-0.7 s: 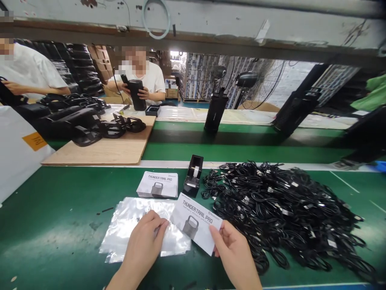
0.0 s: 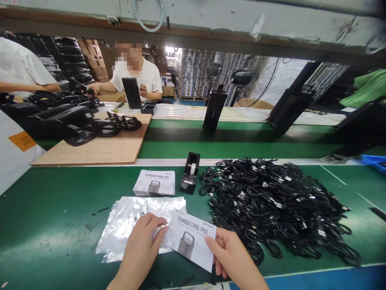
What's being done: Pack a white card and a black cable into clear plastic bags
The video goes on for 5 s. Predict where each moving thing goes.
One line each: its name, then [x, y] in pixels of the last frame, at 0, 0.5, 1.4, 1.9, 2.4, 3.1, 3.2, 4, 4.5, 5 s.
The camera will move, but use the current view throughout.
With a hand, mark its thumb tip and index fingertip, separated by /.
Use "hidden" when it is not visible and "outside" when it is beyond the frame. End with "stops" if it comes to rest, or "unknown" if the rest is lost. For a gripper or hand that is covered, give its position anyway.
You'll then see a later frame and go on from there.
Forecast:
white printed card: [191, 240] [180, 227] [145, 218] [149, 221] [141, 226] [163, 249] [166, 246] [156, 219] [156, 222] [156, 215]
clear plastic bag: [144, 227] [144, 228] [148, 226] [145, 226] [139, 225] [161, 242] [164, 239] [150, 217] stops
coiled black cable: hidden hidden [206, 205] [167, 220] [136, 226] [146, 241] [152, 242] [137, 225] [139, 227] [143, 228]
left hand: [165, 226]/[166, 226] [169, 224]/[168, 230] [171, 222]/[169, 228] [169, 223]/[168, 229] [141, 197]/[142, 201] [153, 210]/[158, 205] [150, 207]/[154, 215] [141, 202]/[143, 192] [134, 195]/[143, 186] [147, 201]/[151, 201]
right hand: [202, 234]/[200, 238] [196, 222]/[197, 228] [208, 198]/[202, 202] [176, 227]/[173, 221] [147, 211]/[150, 213] [159, 245]/[164, 231] [166, 249]/[173, 230] [172, 190]/[161, 197] [178, 198]/[165, 204] [191, 186]/[192, 183]

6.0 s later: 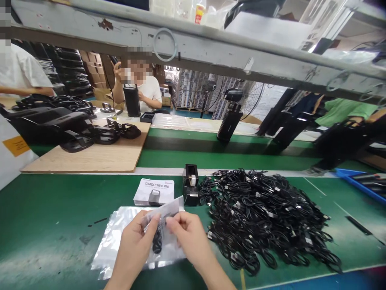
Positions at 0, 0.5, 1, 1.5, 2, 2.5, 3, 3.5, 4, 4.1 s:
white printed card: [155, 191] [155, 191] [153, 191] [166, 232] [202, 233] [202, 232] [189, 251] [147, 231] stops
clear plastic bag: [136, 238] [136, 238] [136, 238] [136, 238] [150, 235] [151, 237] [152, 237] [156, 237] [153, 235] [153, 235]
coiled black cable: hidden hidden hidden hidden hidden hidden hidden hidden [227, 198] [207, 218]
right hand: [170, 216]/[173, 231] [165, 216]/[164, 208] [164, 200]/[163, 199] [187, 227]/[183, 218] [216, 234]/[212, 238] [215, 236]/[214, 244] [203, 246]/[203, 260] [194, 221]/[190, 222] [223, 199]/[221, 197] [212, 218]/[208, 216]

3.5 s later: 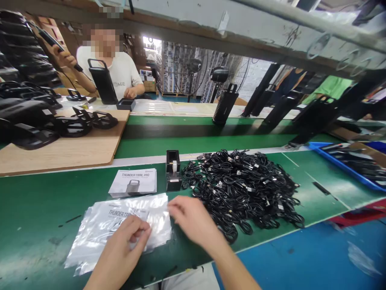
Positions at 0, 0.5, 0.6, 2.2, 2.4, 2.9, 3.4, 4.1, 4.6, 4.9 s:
white printed card: [125, 222] [125, 222] [125, 222] [130, 243] [137, 232] [143, 219] [143, 222] [142, 219] [141, 214] [141, 210]
clear plastic bag: [122, 230] [120, 229] [120, 229] [105, 260] [100, 249] [119, 229] [121, 229] [125, 224] [120, 222] [123, 218]
coiled black cable: hidden [205, 180] [184, 202] [120, 255] [123, 236] [129, 231] [129, 232] [128, 232] [128, 229] [133, 227]
left hand: [151, 230]/[150, 237] [150, 228]/[150, 236] [149, 228]/[149, 235] [116, 217]/[127, 225] [121, 211]/[125, 215] [129, 205]/[129, 205] [117, 202]/[122, 200] [133, 203]/[136, 206] [128, 201]/[133, 201] [135, 208]/[137, 215]
right hand: [172, 207]/[168, 208] [202, 181]/[200, 180] [189, 201]/[186, 200] [139, 263]/[152, 243] [151, 214]/[152, 202] [151, 198]/[148, 196] [164, 196]/[148, 199] [171, 171]/[175, 180] [174, 193]/[175, 202] [140, 204]/[144, 220]

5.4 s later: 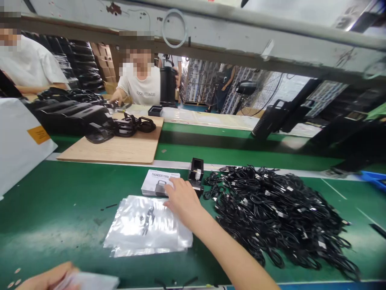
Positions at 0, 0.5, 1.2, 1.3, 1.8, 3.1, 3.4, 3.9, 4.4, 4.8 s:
white printed card: [160, 182] [153, 203] [210, 224] [208, 225] [200, 228] [151, 218] [151, 218] [151, 218] [151, 222] [151, 236]
clear plastic bag: [149, 224] [149, 224] [153, 224] [154, 224] [155, 225] [159, 226] [157, 225] [158, 223] [152, 225] [125, 255]
coiled black cable: hidden hidden hidden hidden hidden [214, 192] [215, 182] [181, 232] [162, 221] [142, 224]
right hand: [167, 203]/[167, 191] [164, 207]/[156, 206] [225, 224]/[220, 223] [223, 226]/[217, 225] [214, 231]/[211, 235] [218, 191]/[210, 190] [221, 188]/[220, 189] [190, 235]/[187, 236] [168, 222]/[163, 230] [146, 235]/[161, 218]

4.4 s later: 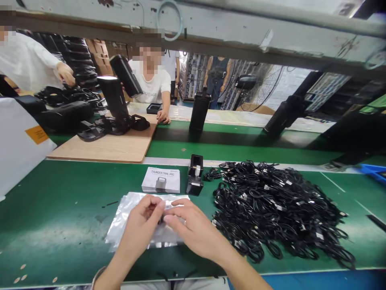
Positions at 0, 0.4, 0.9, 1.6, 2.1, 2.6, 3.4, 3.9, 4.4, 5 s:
white printed card: [151, 217] [150, 231] [163, 255] [167, 219] [170, 220] [170, 212] [169, 203] hidden hidden hidden
clear plastic bag: [149, 220] [146, 232] [161, 248] [164, 220] [167, 221] [167, 215] [168, 210] hidden hidden hidden
coiled black cable: [162, 217] [140, 220] [139, 252] [155, 223] [161, 224] [161, 222] [169, 229] hidden hidden hidden
white printed card: [162, 179] [162, 179] [162, 179] [162, 179] [162, 179] [162, 179] [162, 179] [162, 179] [156, 176] [198, 211]
clear plastic bag: hidden [136, 226] [136, 226] [136, 226] [136, 226] [136, 226] [136, 226] [136, 226] [136, 226] [149, 225]
left hand: [166, 203]/[164, 209] [144, 194]/[148, 192] [160, 218]/[159, 223] [159, 203]/[160, 204] [152, 195]/[156, 183] [161, 198]/[161, 198] [164, 202]/[164, 204] unknown
right hand: [167, 217]/[162, 225] [144, 230]/[159, 213] [179, 246]/[158, 205] [182, 201]/[178, 205] [191, 203]/[179, 207] [196, 177]/[196, 183] [167, 203]/[174, 221] [165, 196]/[163, 184] [167, 186]/[165, 190] [212, 210]/[212, 215]

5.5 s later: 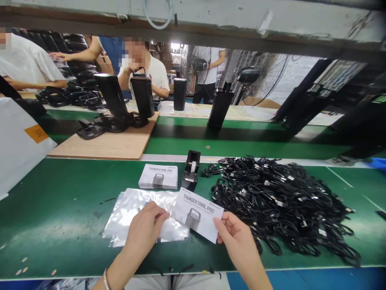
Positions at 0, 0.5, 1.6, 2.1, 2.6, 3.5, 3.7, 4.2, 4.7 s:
white printed card: [197, 214] [194, 215] [199, 223] [194, 247] [183, 227] [143, 217] [143, 217] [149, 213] [149, 206]
clear plastic bag: [147, 216] [147, 216] [150, 216] [150, 218] [144, 216] [145, 217] [146, 216] [147, 213] [123, 215]
coiled black cable: hidden hidden hidden hidden hidden [219, 183] [201, 199] [172, 205] [146, 206]
left hand: [166, 212]/[167, 221] [166, 213]/[169, 221] [170, 218]/[170, 225] [170, 224]/[172, 223] [175, 222]/[175, 225] [168, 217]/[169, 223] [171, 216]/[170, 221] [174, 215]/[175, 221] [147, 188]/[150, 191]
right hand: [214, 217]/[212, 221] [210, 223]/[209, 226] [214, 230]/[216, 241] [207, 243]/[213, 257] [197, 227]/[200, 229] [222, 181]/[220, 181] [209, 198]/[205, 195] [179, 212]/[182, 212] [149, 211]/[151, 215]

